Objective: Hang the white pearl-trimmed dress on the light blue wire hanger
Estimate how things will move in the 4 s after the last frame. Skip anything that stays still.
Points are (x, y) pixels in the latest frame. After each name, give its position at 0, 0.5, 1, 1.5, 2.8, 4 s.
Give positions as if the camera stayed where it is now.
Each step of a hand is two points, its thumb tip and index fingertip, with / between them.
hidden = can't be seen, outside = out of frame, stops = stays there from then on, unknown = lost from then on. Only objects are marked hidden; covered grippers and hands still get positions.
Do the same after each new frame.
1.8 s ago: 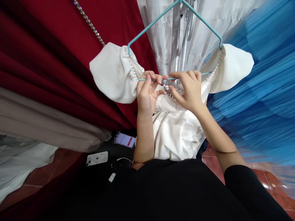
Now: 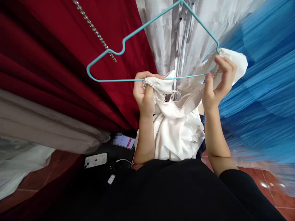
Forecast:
light blue wire hanger: (175, 44) (175, 44) (179, 45) (184, 45) (183, 46) (179, 46)
left hand: (150, 76)/(153, 77) (151, 75)/(153, 78) (154, 79)/(155, 78) (159, 84)/(156, 81) (166, 82)/(169, 86) (143, 73)/(146, 85)
right hand: (210, 73)/(214, 58) (236, 53)/(235, 45) (207, 88)/(205, 88) (194, 78)/(188, 78) (192, 81)/(186, 79) (249, 45)/(259, 18)

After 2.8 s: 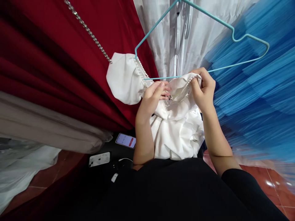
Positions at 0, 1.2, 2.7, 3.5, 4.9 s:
light blue wire hanger: (182, 43) (176, 42) (180, 43) (177, 42) (176, 40)
left hand: (165, 80)/(169, 84) (140, 72)/(144, 85) (135, 74)/(129, 54) (155, 85)/(156, 76) (150, 77)/(153, 77)
right hand: (191, 79)/(186, 77) (251, 39)/(262, 8) (181, 83)/(174, 78) (180, 85)/(171, 79) (207, 84)/(208, 76)

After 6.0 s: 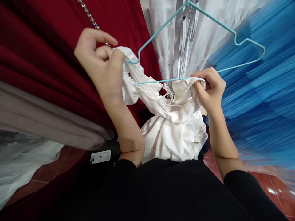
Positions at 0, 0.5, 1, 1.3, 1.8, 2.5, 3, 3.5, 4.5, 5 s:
white pearl-trimmed dress: (174, 122) (176, 123) (180, 122) (180, 116) (179, 116) (175, 118) (173, 116) (174, 117) (176, 117) (176, 114)
light blue wire hanger: (186, 44) (187, 44) (186, 43) (181, 45) (180, 45) (183, 45) stops
left hand: (116, 57)/(114, 44) (159, 68)/(158, 64) (152, 74)/(158, 82) (150, 73)/(153, 82) (151, 74)/(157, 83) (140, 79)/(157, 81) (105, 78)/(108, 73) unknown
right hand: (195, 79)/(190, 79) (195, 80)/(190, 78) (220, 87)/(229, 75) (269, 67)/outside (243, 36)/(255, 23) (181, 86)/(175, 80) (186, 85)/(179, 81) (187, 86)/(180, 80) stops

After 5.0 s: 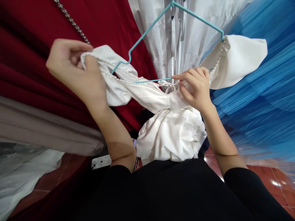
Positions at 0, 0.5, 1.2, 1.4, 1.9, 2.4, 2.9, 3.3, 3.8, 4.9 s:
white pearl-trimmed dress: (172, 114) (172, 119) (175, 118) (175, 118) (176, 120) (174, 120) (170, 121) (171, 123) (174, 121) (175, 115)
light blue wire hanger: (174, 44) (170, 44) (168, 45) (168, 45) (170, 45) (177, 42) (179, 43) (179, 43) (179, 43) (170, 45)
left hand: (88, 60)/(93, 48) (144, 87)/(148, 81) (146, 85)/(151, 82) (144, 85)/(148, 83) (148, 84)/(151, 82) (145, 89)/(143, 83) (109, 83)/(108, 74) (126, 59)/(122, 36) (155, 77)/(161, 77) (144, 78)/(149, 86)
right hand: (182, 83)/(172, 79) (178, 84)/(169, 80) (214, 47)/(215, 44) (233, 34)/(227, 36) (203, 92)/(200, 91) (187, 74)/(186, 73) (187, 75)/(186, 76) (186, 76)/(185, 76) (187, 77)/(184, 74) (241, 38)/(242, 30)

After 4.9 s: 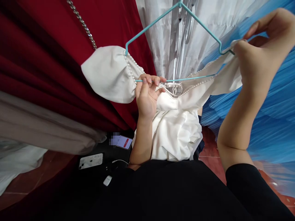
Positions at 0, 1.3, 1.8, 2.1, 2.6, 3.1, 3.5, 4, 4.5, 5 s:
white pearl-trimmed dress: (175, 115) (172, 117) (171, 115) (172, 121) (174, 120) (175, 120) (175, 120) (174, 121) (170, 121) (172, 123)
light blue wire hanger: (177, 45) (182, 47) (179, 45) (178, 45) (177, 45) (177, 44) (176, 45) (181, 44) (188, 43) (188, 45)
left hand: (148, 76)/(151, 84) (136, 66)/(132, 53) (109, 77)/(113, 73) (152, 86)/(152, 84) (155, 81)/(153, 79) (154, 82)/(153, 80) (154, 83)/(152, 79) (158, 82)/(156, 81) (117, 82)/(114, 76) (133, 42)/(131, 36)
right hand: (243, 47)/(245, 40) (178, 88)/(172, 78) (178, 87)/(171, 78) (175, 88)/(169, 78) (191, 79)/(189, 69) (236, 50)/(229, 43) (216, 84)/(212, 82) (187, 82)/(181, 77) (195, 80)/(187, 74) (194, 81)/(185, 77)

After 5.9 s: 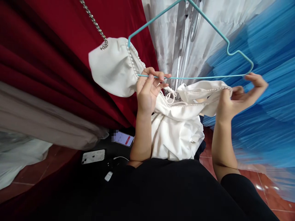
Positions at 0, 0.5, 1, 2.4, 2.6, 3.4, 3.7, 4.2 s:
white pearl-trimmed dress: (176, 122) (177, 115) (175, 118) (173, 117) (174, 115) (177, 120) (177, 119) (177, 117)
light blue wire hanger: (182, 42) (178, 42) (178, 43) (185, 44) (185, 43) (179, 43) (178, 43) (175, 42)
left hand: (154, 72)/(155, 75) (154, 73)/(153, 76) (155, 74)/(154, 76) (107, 46)/(100, 39) (103, 58)/(96, 60) (170, 80)/(165, 79) (169, 80)/(166, 83) (163, 81)/(157, 81)
right hand: (226, 87)/(241, 75) (252, 58)/(265, 39) (233, 55)/(232, 50) (182, 87)/(175, 78) (184, 86)/(176, 79) (185, 85)/(175, 79) (198, 72)/(194, 62) (234, 53)/(226, 46)

